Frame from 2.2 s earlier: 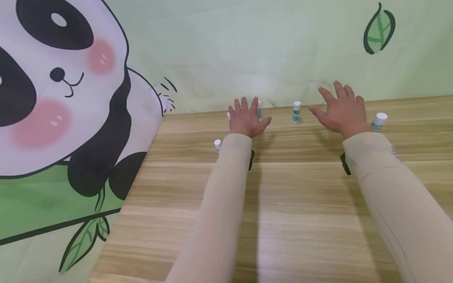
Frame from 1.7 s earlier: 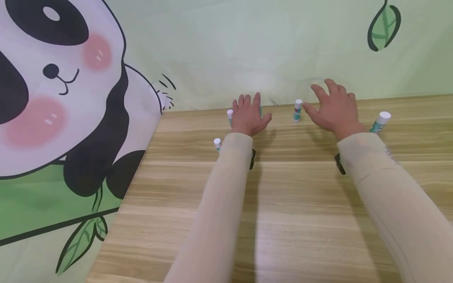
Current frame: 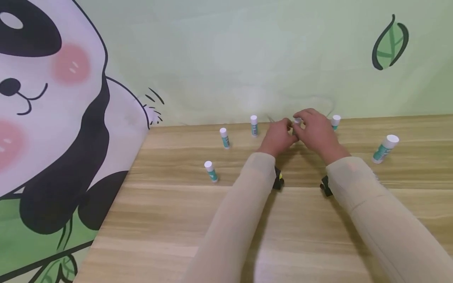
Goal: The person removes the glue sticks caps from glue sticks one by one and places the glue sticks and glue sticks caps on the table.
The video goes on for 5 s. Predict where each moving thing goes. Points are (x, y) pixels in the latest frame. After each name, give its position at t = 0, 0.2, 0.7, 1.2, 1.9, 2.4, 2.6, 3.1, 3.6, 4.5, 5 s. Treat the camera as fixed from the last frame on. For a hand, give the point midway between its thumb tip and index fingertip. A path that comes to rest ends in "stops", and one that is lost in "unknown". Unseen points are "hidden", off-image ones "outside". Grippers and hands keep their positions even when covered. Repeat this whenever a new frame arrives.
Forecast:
teal and white glue stick: (295, 130) (296, 131) (294, 130) (287, 152) (287, 173) (288, 180) (287, 177) (284, 174) (287, 183) (285, 176) (287, 184)
white glue stick cap: (297, 120) (298, 122) (294, 119) (286, 139) (287, 159) (289, 169) (289, 162) (287, 165) (285, 172) (286, 165) (286, 173)
left hand: (288, 132) (289, 130) (288, 128) (282, 146) (284, 166) (285, 176) (285, 171) (283, 170) (283, 177) (282, 172) (282, 177)
right hand: (287, 123) (286, 124) (283, 121) (275, 137) (276, 158) (281, 166) (280, 162) (275, 163) (279, 175) (275, 167) (277, 175)

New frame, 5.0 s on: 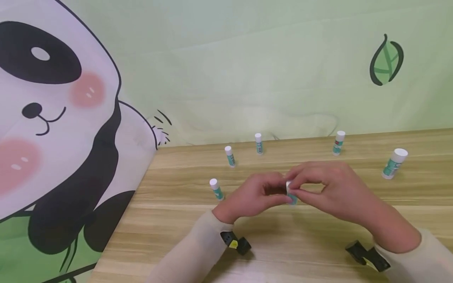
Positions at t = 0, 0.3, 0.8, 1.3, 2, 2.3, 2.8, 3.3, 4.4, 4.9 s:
teal and white glue stick: (292, 197) (293, 199) (288, 189) (291, 194) (290, 194) (290, 194) (285, 189) (282, 186) (282, 191) (283, 192)
white glue stick cap: (290, 186) (292, 188) (288, 177) (289, 183) (288, 179) (289, 179) (296, 173) (299, 175) (308, 193) (308, 195)
left hand: (288, 192) (288, 192) (283, 184) (286, 187) (285, 189) (285, 189) (281, 184) (278, 182) (278, 188) (278, 189)
right hand: (282, 188) (283, 188) (278, 176) (279, 181) (281, 183) (282, 181) (288, 174) (291, 177) (299, 194) (300, 195)

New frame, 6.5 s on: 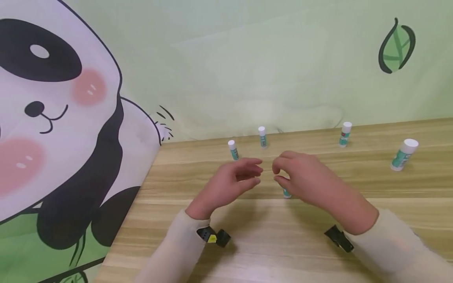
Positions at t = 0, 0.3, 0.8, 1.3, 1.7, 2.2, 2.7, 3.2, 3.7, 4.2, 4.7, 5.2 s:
teal and white glue stick: (221, 186) (221, 186) (221, 186) (221, 186) (221, 187) (221, 186) (222, 185) (221, 181) (237, 178) (266, 186) (287, 190) (288, 207)
white glue stick cap: (217, 177) (217, 177) (217, 177) (217, 177) (217, 177) (218, 173) (218, 173) (217, 169) (231, 164) (261, 171) (283, 175) (285, 191)
left hand: (257, 169) (243, 166) (221, 163) (213, 169) (215, 177) (220, 179) (221, 178) (220, 173) (235, 168) (260, 177) (280, 180) (281, 195)
right hand: (270, 176) (258, 177) (238, 175) (222, 172) (212, 171) (211, 173) (212, 172) (210, 168) (222, 163) (253, 172) (274, 176) (278, 192)

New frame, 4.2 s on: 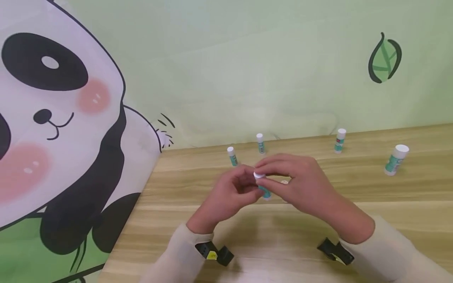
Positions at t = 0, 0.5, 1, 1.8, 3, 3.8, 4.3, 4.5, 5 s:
teal and white glue stick: (264, 189) (284, 192) (286, 208) (283, 192) (285, 200) (283, 213) (286, 209) (285, 197) (285, 200)
white glue stick cap: (259, 175) (281, 178) (283, 194) (283, 177) (281, 185) (281, 198) (283, 193) (284, 184) (283, 184)
left hand: (259, 181) (278, 184) (279, 198) (278, 184) (278, 191) (277, 201) (278, 197) (277, 186) (279, 190)
right hand: (252, 175) (272, 179) (276, 195) (274, 178) (275, 191) (275, 201) (274, 196) (272, 185) (275, 185)

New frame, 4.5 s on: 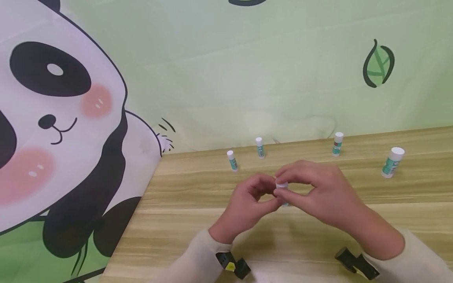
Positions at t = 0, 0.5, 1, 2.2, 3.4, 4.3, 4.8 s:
teal and white glue stick: (283, 198) (283, 201) (280, 219) (267, 197) stops
white glue stick cap: (282, 186) (281, 185) (279, 201) (316, 194) (327, 202) stops
left hand: (276, 188) (277, 192) (276, 207) (262, 193) (263, 193) (250, 177) (235, 165)
right hand: (270, 186) (273, 187) (274, 203) (307, 196) (318, 202) (296, 185) (264, 161)

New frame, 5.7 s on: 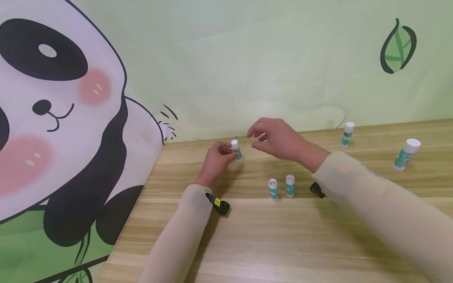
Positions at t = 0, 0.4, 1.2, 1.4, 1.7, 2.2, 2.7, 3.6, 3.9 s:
teal and white glue stick: (236, 150) (237, 150) (239, 153) (241, 153) (245, 151) (250, 147) (255, 149) (276, 164) (284, 176)
left hand: (233, 149) (236, 149) (238, 151) (240, 151) (244, 149) (249, 146) (254, 146) (273, 159) (281, 172)
right hand: (246, 142) (242, 143) (241, 143) (241, 142) (244, 141) (243, 140) (245, 142) (263, 154) (274, 166)

